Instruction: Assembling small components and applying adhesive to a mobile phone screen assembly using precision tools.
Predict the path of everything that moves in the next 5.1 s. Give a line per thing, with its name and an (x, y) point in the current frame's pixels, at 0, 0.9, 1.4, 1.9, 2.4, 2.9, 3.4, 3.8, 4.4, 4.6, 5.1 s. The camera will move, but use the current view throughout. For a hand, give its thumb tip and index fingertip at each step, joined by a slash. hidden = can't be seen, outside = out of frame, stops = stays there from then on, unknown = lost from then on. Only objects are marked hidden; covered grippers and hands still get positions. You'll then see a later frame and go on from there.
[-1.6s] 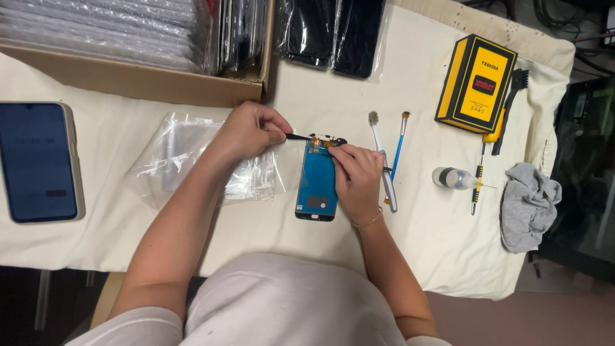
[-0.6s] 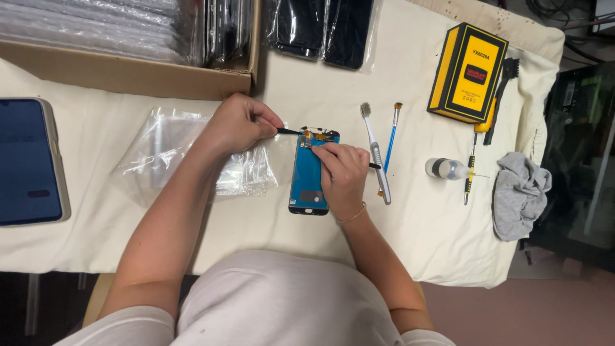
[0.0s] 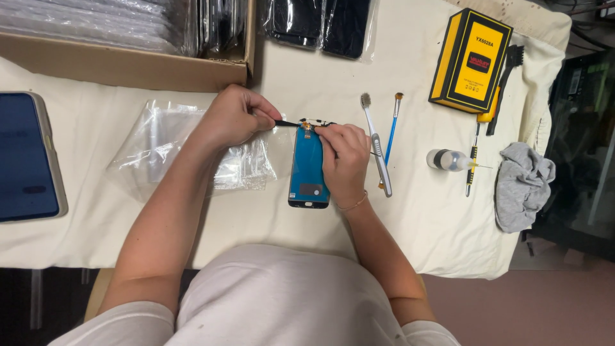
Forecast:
blue-backed phone screen assembly: (311, 164) (314, 164) (314, 164) (314, 164) (315, 163) (314, 162) (332, 174) (351, 176) (306, 166) stops
thick black tweezers: (282, 123) (276, 128) (278, 154) (363, 188) (362, 193) (362, 197) (361, 203) stops
slim open-tipped tweezers: (346, 140) (362, 171) (360, 180) (397, 166) (353, 163) (345, 167) (376, 178) (373, 172) (404, 199) (396, 212) (386, 197)
stack of clear plastic bags: (183, 150) (183, 150) (183, 150) (207, 155) (216, 165) stops
left hand: (271, 131)/(278, 124) (268, 128)/(275, 123) (273, 152)/(280, 140) (274, 175)/(258, 144) (303, 206)/(302, 174) (310, 186)/(292, 147) (308, 161)/(317, 159) (354, 215)/(351, 154) (307, 200)/(325, 151) (320, 188)/(325, 151) (330, 188)/(323, 150)
right hand: (324, 134)/(316, 129) (359, 172)/(358, 162) (343, 175)/(340, 161) (382, 165)/(381, 172) (336, 164)/(348, 157) (328, 164)/(336, 156) (358, 169)/(362, 170) (350, 157)/(351, 164) (411, 203)/(404, 177) (388, 204)/(392, 195) (382, 189)/(388, 182)

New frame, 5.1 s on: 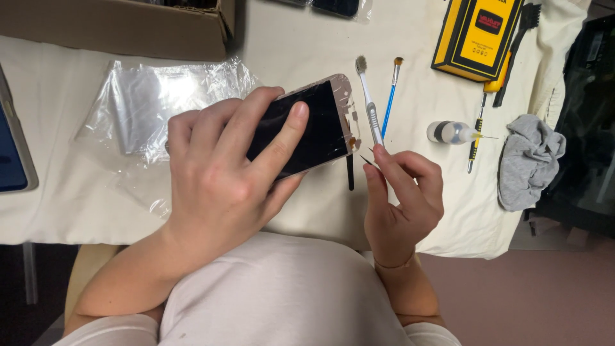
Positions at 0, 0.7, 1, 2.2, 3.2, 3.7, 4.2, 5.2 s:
blue-backed phone screen assembly: (286, 133) (291, 134) (290, 137) (302, 142) (330, 141) (331, 147) (331, 146) (316, 138)
slim open-tipped tweezers: (379, 168) (378, 164) (375, 164) (401, 171) hidden hidden hidden (459, 174)
left hand: (312, 154)/(303, 108) (313, 156)/(306, 109) (312, 156)/(307, 112) (281, 141)/(328, 139) (303, 119)/(359, 120) (307, 121)/(362, 121) (310, 119)/(363, 123) (318, 138)/(294, 93)
right hand: (374, 160)/(381, 151) (371, 156)/(376, 148) (370, 156)/(372, 151) (385, 161)/(403, 149) (383, 116)/(384, 109) (387, 110)/(378, 113) (386, 110)/(383, 105) (431, 160)/(444, 152)

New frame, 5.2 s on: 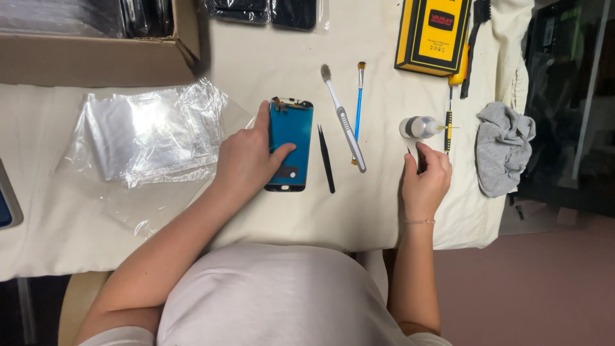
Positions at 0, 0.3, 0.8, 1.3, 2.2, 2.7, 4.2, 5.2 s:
blue-backed phone screen assembly: (289, 145) (286, 149) (292, 132) stops
slim open-tipped tweezers: (417, 163) (409, 181) stops
needle-tip clear bottle: (420, 128) (418, 127) (325, 120) (317, 107) (318, 107) (333, 111) (422, 115) (411, 115)
blue double-ended brush: (358, 113) (358, 113) (358, 113) (358, 113) (358, 113) (358, 113) (358, 113) (363, 147)
left hand: (291, 146)/(264, 106) (279, 199)/(271, 120) (288, 180)/(279, 133) (289, 177)/(276, 128) (289, 179)/(269, 130) (290, 179)/(268, 130) (283, 167)/(269, 131) (279, 178)/(271, 131)
right hand: (408, 156)/(419, 147) (402, 122)/(427, 110) (325, 124)/(334, 94) (329, 110)/(322, 90) (328, 108)/(321, 92) (338, 116)/(333, 96) (398, 103)/(434, 89) (377, 123)/(377, 123)

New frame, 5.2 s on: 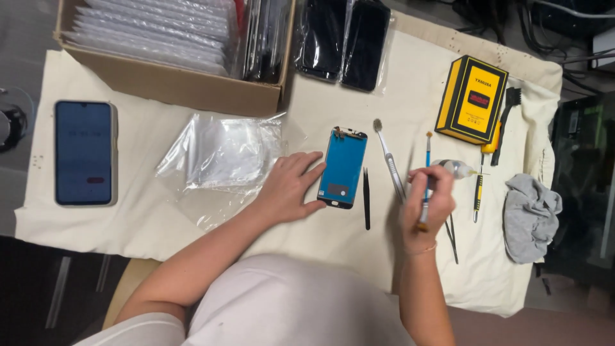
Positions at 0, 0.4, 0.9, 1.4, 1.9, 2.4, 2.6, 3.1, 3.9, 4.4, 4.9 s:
blue double-ended brush: (426, 182) (393, 180) (390, 185) (381, 179) (384, 177) (382, 172) (365, 166) (371, 161) (369, 172) (373, 171) (397, 155)
white and gray toothbrush: (391, 164) (391, 160) (396, 144) stops
left hand: (325, 205)/(326, 164) (327, 206)/(326, 164) (327, 205)/(325, 164) (327, 204)/(324, 165) (325, 203)/(324, 164) (324, 203)/(324, 165) (326, 204)/(324, 166) (326, 204)/(324, 165) (321, 203)/(311, 183) stops
right hand: (422, 170)/(422, 171) (387, 184)/(386, 177) (384, 176)/(382, 165) (372, 169)/(368, 163) (373, 166)/(366, 162) (371, 159)/(365, 154) (354, 154)/(348, 149) (357, 151)/(348, 147) (348, 175)/(342, 181) (355, 173)/(343, 178) (381, 148)/(368, 148)

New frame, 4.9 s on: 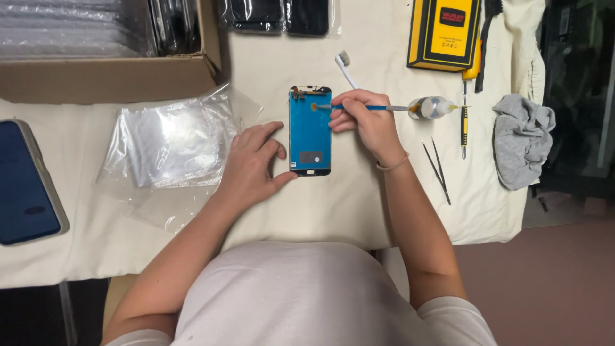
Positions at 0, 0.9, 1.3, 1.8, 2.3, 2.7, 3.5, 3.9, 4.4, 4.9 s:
blue double-ended brush: (363, 108) (379, 108) (379, 145) (368, 145) (352, 149) (344, 152) (345, 114) (348, 118) (374, 120) (378, 122)
left hand: (294, 176)/(279, 159) (295, 174)/(280, 159) (295, 174)/(280, 159) (296, 174)/(289, 143) (295, 174)/(289, 142) (295, 175)/(288, 143) (296, 175)/(288, 134) (296, 175)/(289, 136) (297, 176)/(292, 140) (296, 177)/(292, 140)
right hand: (346, 102)/(332, 105) (358, 101)/(345, 101) (357, 146)/(344, 149) (347, 139)/(332, 140) (333, 151)/(320, 156) (323, 150)/(310, 157) (325, 103)/(311, 106) (332, 106)/(316, 106) (360, 107)/(348, 105) (343, 114)/(345, 110)

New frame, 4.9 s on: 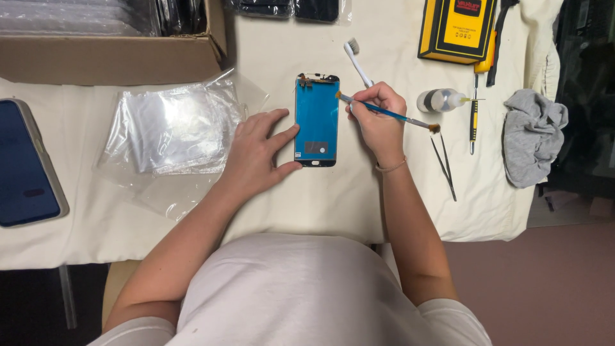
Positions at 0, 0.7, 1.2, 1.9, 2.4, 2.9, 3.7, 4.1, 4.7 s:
blue-backed phone screen assembly: (317, 120) (317, 120) (322, 112) (327, 103) (335, 98) stops
blue double-ended brush: (387, 112) (383, 173) (386, 170) (374, 158) (387, 159) (389, 145) (397, 125) (389, 125) (368, 133)
left hand: (301, 166)/(298, 128) (301, 165)/(299, 128) (329, 161)/(308, 128) (315, 157)/(305, 130) (329, 174)/(333, 129) (329, 173)/(333, 129) (328, 173)/(332, 130) (329, 173)/(332, 128) (328, 173)/(328, 123)
right hand: (352, 103)/(354, 99) (347, 165)/(349, 161) (359, 150)/(358, 151) (341, 146)/(341, 145) (354, 138)/(352, 143) (363, 125)/(359, 127) (373, 104)/(371, 105) (368, 104)/(365, 106) (337, 123)/(336, 124)

